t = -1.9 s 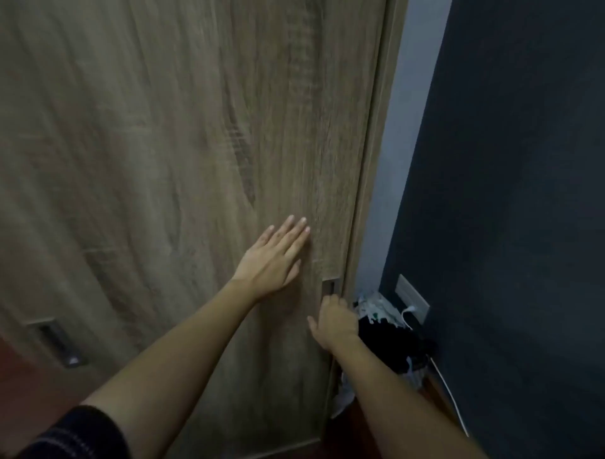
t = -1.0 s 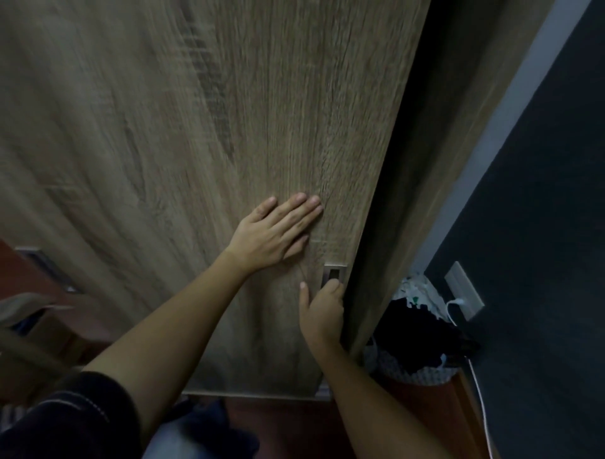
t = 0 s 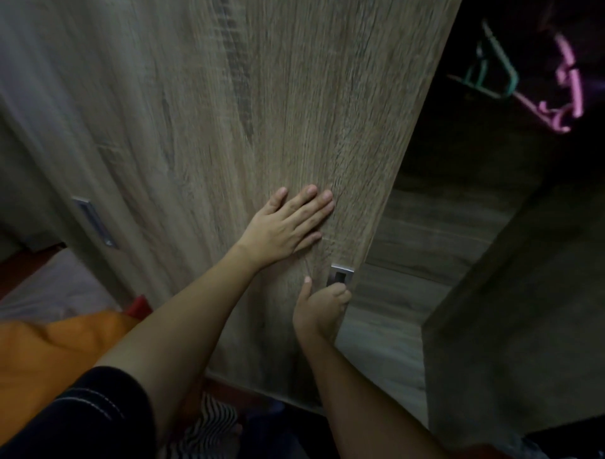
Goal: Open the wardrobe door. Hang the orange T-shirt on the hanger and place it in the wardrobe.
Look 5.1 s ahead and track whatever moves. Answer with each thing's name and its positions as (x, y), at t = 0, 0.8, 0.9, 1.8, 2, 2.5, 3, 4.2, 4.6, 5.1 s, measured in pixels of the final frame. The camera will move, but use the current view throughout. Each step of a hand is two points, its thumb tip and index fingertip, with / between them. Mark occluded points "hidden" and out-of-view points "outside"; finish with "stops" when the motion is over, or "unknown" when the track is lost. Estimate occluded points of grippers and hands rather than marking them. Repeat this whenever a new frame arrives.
wooden sliding wardrobe door: (232, 175) (168, 170) (163, 172) (143, 65) stops
orange T-shirt: (52, 369) (52, 369) (52, 369) (109, 433) (123, 429) (77, 444) outside (428, 336) (450, 342) (426, 325)
left hand: (317, 228)/(328, 198) (265, 213)/(271, 181) (263, 215)/(271, 180) outside outside outside outside (460, 222)/(450, 248) (499, 207)/(495, 192) (372, 204)/(393, 208)
right hand: (307, 277)/(327, 290) (265, 272)/(292, 276) (263, 281)/(293, 276) outside/(21, 325) outside/(16, 312) outside outside outside outside outside/(578, 237)

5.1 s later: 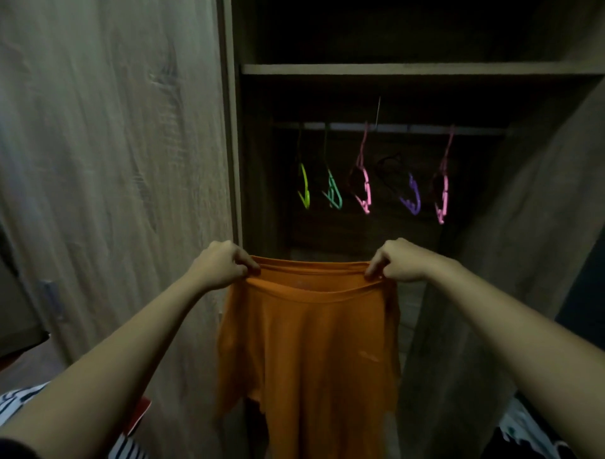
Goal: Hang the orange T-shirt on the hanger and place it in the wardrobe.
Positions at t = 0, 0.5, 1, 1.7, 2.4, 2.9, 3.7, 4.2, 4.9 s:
orange T-shirt: (317, 355) (316, 327) (370, 297) (359, 280) (324, 341) (293, 336) (304, 360) (317, 390) (276, 371)
lime green hanger: (303, 182) (303, 182) (306, 166) (302, 147) (238, 243) (208, 282) (238, 239) (295, 274) (277, 250)
left hand: (247, 263)/(260, 265) (280, 223)/(287, 228) (314, 168)/(294, 170) (300, 166)/(296, 161) (196, 262)/(204, 263) (148, 309)/(161, 299) (245, 357)/(250, 351) (230, 315)/(229, 305) (193, 261)/(189, 265)
right hand: (383, 272)/(360, 273) (363, 244)/(344, 234) (352, 232)/(343, 230) (358, 231)/(341, 225) (330, 258)/(323, 236) (284, 267)/(264, 241) (249, 186)/(262, 202) (301, 240)/(315, 250) (315, 257)/(321, 247)

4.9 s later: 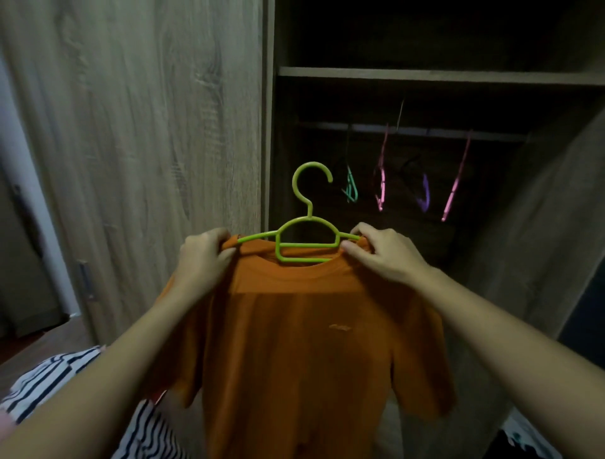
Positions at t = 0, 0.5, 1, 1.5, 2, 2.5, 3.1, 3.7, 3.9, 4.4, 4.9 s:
orange T-shirt: (302, 345) (263, 342) (262, 329) (262, 328) (270, 327) (249, 338) (282, 299) (301, 251) (304, 251) (293, 287) (320, 280)
lime green hanger: (308, 237) (258, 225) (265, 210) (252, 206) (273, 201) (275, 208) (294, 180) (325, 138) (329, 137) (332, 149) hidden
mint green hanger: (350, 182) (350, 182) (350, 182) (350, 182) (350, 182) (350, 182) (326, 176) (350, 166) (353, 164) (359, 171) hidden
left hand: (231, 244)/(227, 247) (196, 237)/(180, 250) (201, 222)/(179, 239) (192, 213)/(182, 231) (187, 226)/(185, 232) (207, 230)/(179, 257) (270, 196)/(271, 206) (310, 155)/(311, 167) (317, 150)/(317, 160) (326, 167)/(310, 160) (153, 325)/(148, 329)
right hand: (343, 244)/(346, 238) (389, 261)/(386, 270) (352, 224)/(342, 231) (358, 224)/(345, 229) (343, 209)/(335, 211) (261, 217)/(256, 226) (310, 186)/(321, 175) (347, 186)/(354, 166) (351, 189)/(357, 166) (349, 179)/(361, 156) (198, 280)/(195, 266)

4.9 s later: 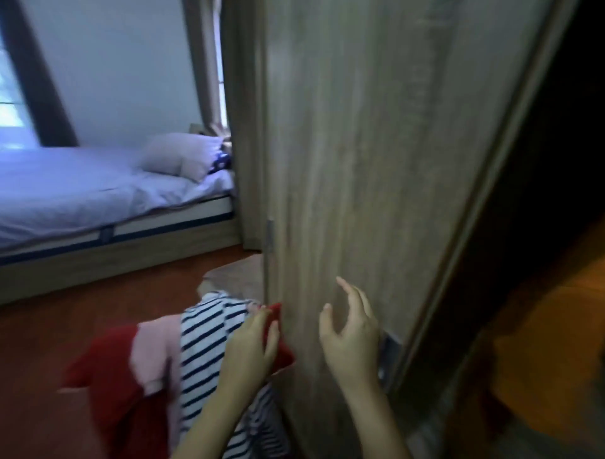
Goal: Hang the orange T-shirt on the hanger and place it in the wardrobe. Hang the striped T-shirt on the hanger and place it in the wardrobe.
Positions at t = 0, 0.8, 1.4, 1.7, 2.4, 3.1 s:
striped collared T-shirt: (213, 364) (190, 372) (200, 378) (190, 381) (170, 377) (254, 379)
left hand: (275, 323)/(274, 319) (146, 340)/(149, 340) (147, 341)/(149, 349) (146, 344)/(148, 354) (141, 350)/(148, 325) (267, 238)/(268, 245)
right hand: (329, 303)/(335, 279) (211, 305)/(212, 312) (198, 333)/(199, 327) (198, 316)/(206, 326) (227, 256)/(230, 263) (322, 299)/(347, 272)

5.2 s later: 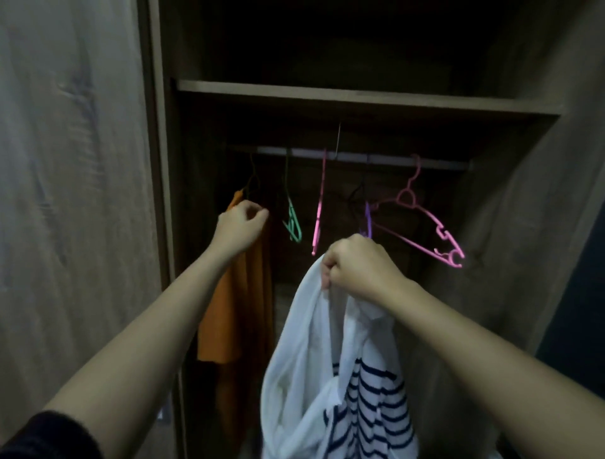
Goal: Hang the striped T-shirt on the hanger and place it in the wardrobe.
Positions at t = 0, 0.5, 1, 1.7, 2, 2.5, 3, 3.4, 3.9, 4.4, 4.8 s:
striped collared T-shirt: (340, 379) (370, 340) (338, 404) (295, 434) (281, 444) outside outside (304, 426) (311, 439) (271, 430) (259, 404)
mint green hanger: (292, 218) (296, 218) (255, 230) (182, 381) (225, 361) (223, 320) (306, 330) (300, 327) (310, 310) (293, 285) (248, 259)
left hand: (265, 207)/(261, 205) (297, 200)/(282, 187) (259, 226)/(251, 220) (129, 408)/(140, 389) (191, 378)/(196, 362) (249, 448)/(248, 429) (189, 401)/(209, 372) (240, 316)/(241, 301) (257, 340)/(242, 329) (223, 301)/(208, 304) (171, 278)/(169, 282)
right hand: (331, 268)/(325, 288) (383, 276)/(371, 294) (348, 296)/(334, 306) (313, 339)/(295, 309) (251, 344)/(246, 318) (259, 280)/(279, 298) (339, 303)/(359, 316) (324, 312)/(340, 324) (336, 290)/(345, 296) (370, 302)/(375, 310) (397, 343)/(410, 350)

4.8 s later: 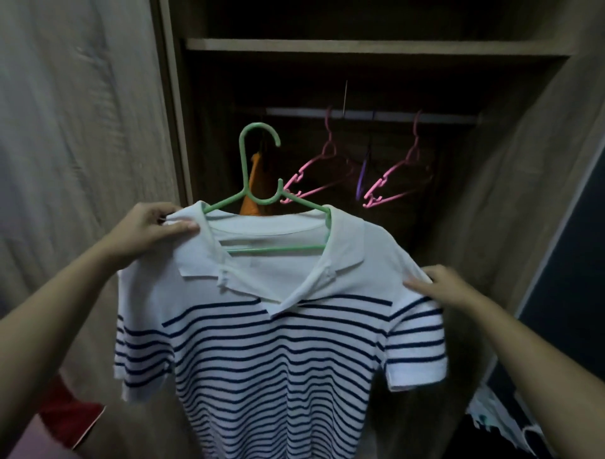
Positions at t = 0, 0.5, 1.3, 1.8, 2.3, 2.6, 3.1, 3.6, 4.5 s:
striped collared T-shirt: (279, 331) (274, 333) (244, 321) (256, 288) (283, 247) (298, 248) (300, 257) (278, 253) (272, 263)
mint green hanger: (265, 210) (291, 228) (273, 223) (265, 210) (288, 145) (285, 124) (287, 144) (282, 147) (282, 147)
pink hanger: (312, 175) (312, 175) (312, 175) (312, 172) (332, 170) (336, 166) (339, 165) (318, 175) (318, 175)
left hand: (200, 224)/(197, 229) (224, 250)/(218, 248) (258, 251)/(250, 257) (262, 235)/(255, 237) (292, 156)/(286, 164) (295, 146)/(289, 152) (296, 161)/(292, 162) (254, 206)/(258, 196) (197, 321)/(203, 318)
right hand: (401, 287)/(412, 293) (351, 236)/(350, 241) (292, 174)/(311, 165) (295, 174)/(313, 168) (326, 178)/(339, 163) (328, 183)/(332, 161) (331, 190)/(342, 164) (278, 220)/(288, 199) (241, 363)/(258, 346)

